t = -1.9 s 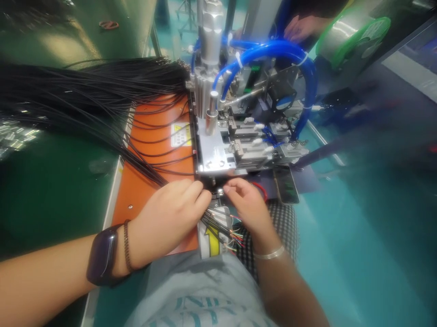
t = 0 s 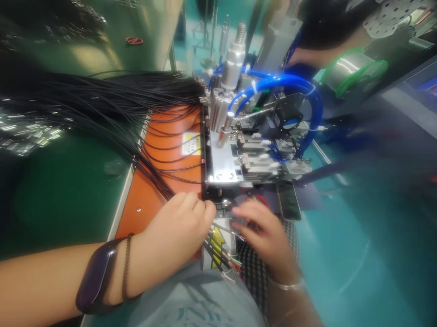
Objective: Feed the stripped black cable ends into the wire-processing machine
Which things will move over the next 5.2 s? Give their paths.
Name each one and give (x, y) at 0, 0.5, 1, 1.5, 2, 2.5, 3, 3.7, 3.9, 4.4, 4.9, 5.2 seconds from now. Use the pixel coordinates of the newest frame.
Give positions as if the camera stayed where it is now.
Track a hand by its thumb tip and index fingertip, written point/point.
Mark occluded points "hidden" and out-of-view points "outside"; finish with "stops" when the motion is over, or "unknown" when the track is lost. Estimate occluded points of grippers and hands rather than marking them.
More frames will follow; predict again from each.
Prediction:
bundle of black cables with stripped ends: (154, 177) (149, 172) (151, 170) (150, 169) (151, 174) (152, 174) (151, 175) (152, 175) (153, 175) (155, 174) stops
left hand: (197, 220)/(202, 216) (193, 212)/(200, 207) (190, 209)/(198, 212) (186, 210)/(193, 211) (205, 215)/(209, 214) (208, 213)/(223, 200) (212, 207)/(209, 210) (202, 214)/(209, 217) (204, 214)/(220, 204) (203, 213)/(224, 206) (203, 217)/(226, 205) (204, 215)/(228, 202)
right hand: (235, 221)/(229, 212) (232, 231)/(222, 230) (231, 230)/(224, 229) (233, 225)/(225, 228) (230, 216)/(222, 216) (223, 206)/(224, 204) (233, 209)/(232, 201) (226, 207)/(221, 209) (227, 205)/(223, 209) (231, 203)/(229, 208) (232, 199)/(229, 200) (229, 199)/(229, 204)

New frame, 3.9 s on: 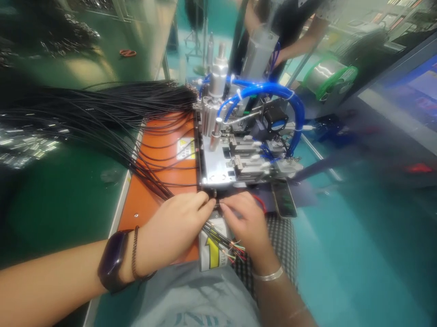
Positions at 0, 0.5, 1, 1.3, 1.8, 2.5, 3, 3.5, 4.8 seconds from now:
left hand: (201, 216)/(216, 205) (200, 215)/(220, 207) (200, 219)/(222, 206) (201, 217)/(224, 203) (207, 219)/(213, 217) (193, 220)/(197, 219) (190, 218)/(197, 215) (199, 224)/(204, 218) (202, 218)/(205, 219)
right hand: (223, 206)/(219, 209) (227, 204)/(226, 209) (228, 200)/(225, 201) (225, 200)/(225, 205) (227, 200)/(221, 195) (228, 200)/(229, 198) (222, 222)/(216, 219) (229, 211)/(226, 209) (230, 206)/(227, 204)

